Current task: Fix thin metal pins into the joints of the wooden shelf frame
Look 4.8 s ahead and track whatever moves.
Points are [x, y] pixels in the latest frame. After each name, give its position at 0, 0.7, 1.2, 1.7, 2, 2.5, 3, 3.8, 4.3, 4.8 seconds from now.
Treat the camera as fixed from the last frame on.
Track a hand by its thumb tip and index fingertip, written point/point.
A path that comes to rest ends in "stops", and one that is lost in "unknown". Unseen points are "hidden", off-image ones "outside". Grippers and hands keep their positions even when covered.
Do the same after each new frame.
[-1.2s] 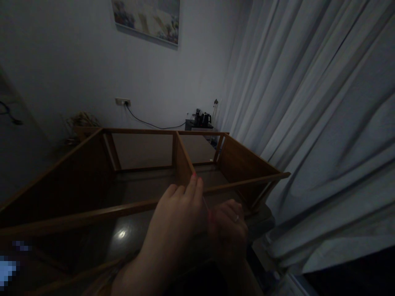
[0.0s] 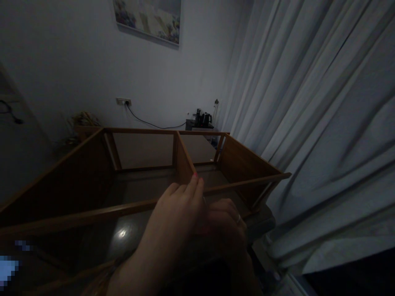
thin metal hex key: [205, 201] [208, 206] [208, 206] [206, 202] [208, 207] [210, 209] [206, 206] stops
right hand: [204, 224]/[204, 224] [213, 216]/[204, 217] [218, 209]/[212, 208] [214, 218]/[207, 216] [215, 218]/[213, 219] [214, 214]/[215, 233] [212, 217]/[209, 215] [206, 228]/[203, 219] [199, 216]/[207, 221] [207, 220]/[202, 221]

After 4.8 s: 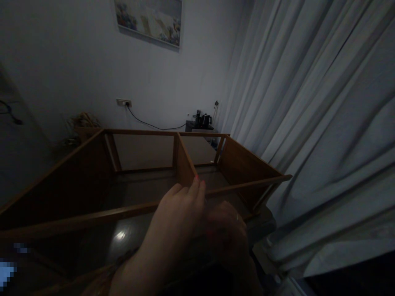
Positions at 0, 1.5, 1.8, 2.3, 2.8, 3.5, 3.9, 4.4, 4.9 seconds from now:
thin metal hex key: [207, 208] [213, 212] [210, 210] [211, 209] [209, 207] [210, 211] [207, 209] [209, 209] [212, 215]
right hand: [209, 223]/[204, 224] [219, 217]/[222, 226] [217, 212]/[217, 230] [216, 220]/[218, 220] [210, 227]/[212, 218] [216, 219]/[214, 221] [216, 219]/[211, 221] [219, 217]/[214, 212] [221, 222]/[219, 220]

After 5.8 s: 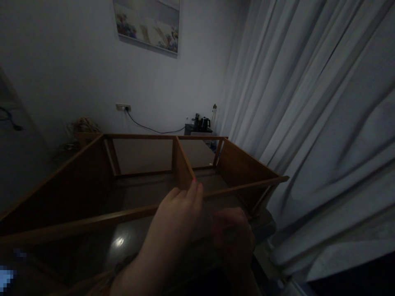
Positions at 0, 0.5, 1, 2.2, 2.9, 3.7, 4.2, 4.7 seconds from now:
right hand: [219, 221]/[216, 219] [210, 229]/[210, 222] [212, 219]/[213, 222] [218, 221]/[218, 219] [211, 218]/[209, 240] [209, 231]/[201, 224] [204, 222]/[207, 212] [223, 214]/[217, 204]

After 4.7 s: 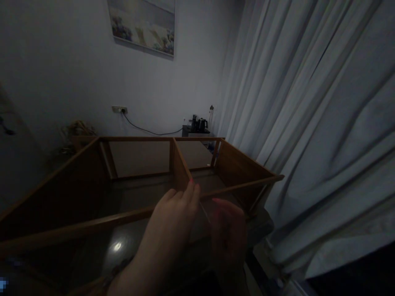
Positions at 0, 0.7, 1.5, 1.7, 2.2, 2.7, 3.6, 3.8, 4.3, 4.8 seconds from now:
thin metal hex key: [206, 214] [206, 214] [206, 216] [202, 212] [202, 212] [203, 208] [205, 213] [205, 213] [201, 206] [203, 210]
right hand: [219, 213]/[213, 204] [211, 219]/[215, 221] [216, 225]/[208, 221] [210, 228]/[205, 220] [204, 219]/[202, 225] [214, 217]/[209, 209] [213, 215]/[212, 229] [214, 224]/[212, 218] [204, 229]/[206, 225] [212, 213]/[210, 228]

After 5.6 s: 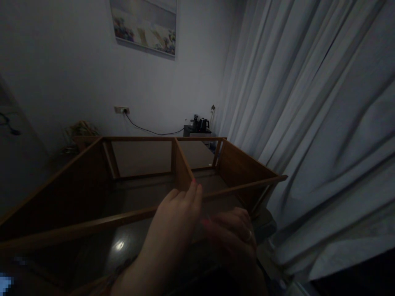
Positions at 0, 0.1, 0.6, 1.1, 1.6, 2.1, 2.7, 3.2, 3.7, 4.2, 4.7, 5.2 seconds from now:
right hand: [216, 229]/[205, 225] [215, 225]/[205, 223] [216, 218]/[215, 227] [213, 216]/[211, 228] [215, 226]/[206, 220] [203, 224]/[209, 226] [221, 214]/[215, 204] [217, 217]/[217, 232] [208, 215]/[210, 238] [216, 227]/[209, 212] [212, 225]/[207, 220] [220, 221]/[209, 231]

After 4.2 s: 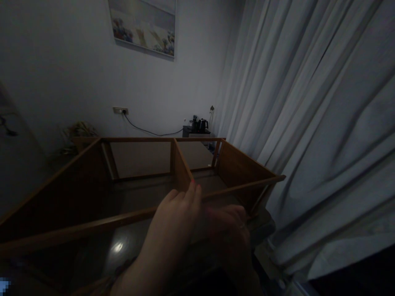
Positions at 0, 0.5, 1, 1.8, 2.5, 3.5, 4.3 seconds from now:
thin metal hex key: [204, 207] [205, 213] [206, 211] [205, 210] [206, 212] stops
right hand: [215, 227]/[209, 212] [211, 225]/[206, 220] [219, 221]/[208, 231] [214, 219]/[208, 222] [214, 218]/[213, 241] [210, 227]/[209, 228] [216, 223]/[214, 221]

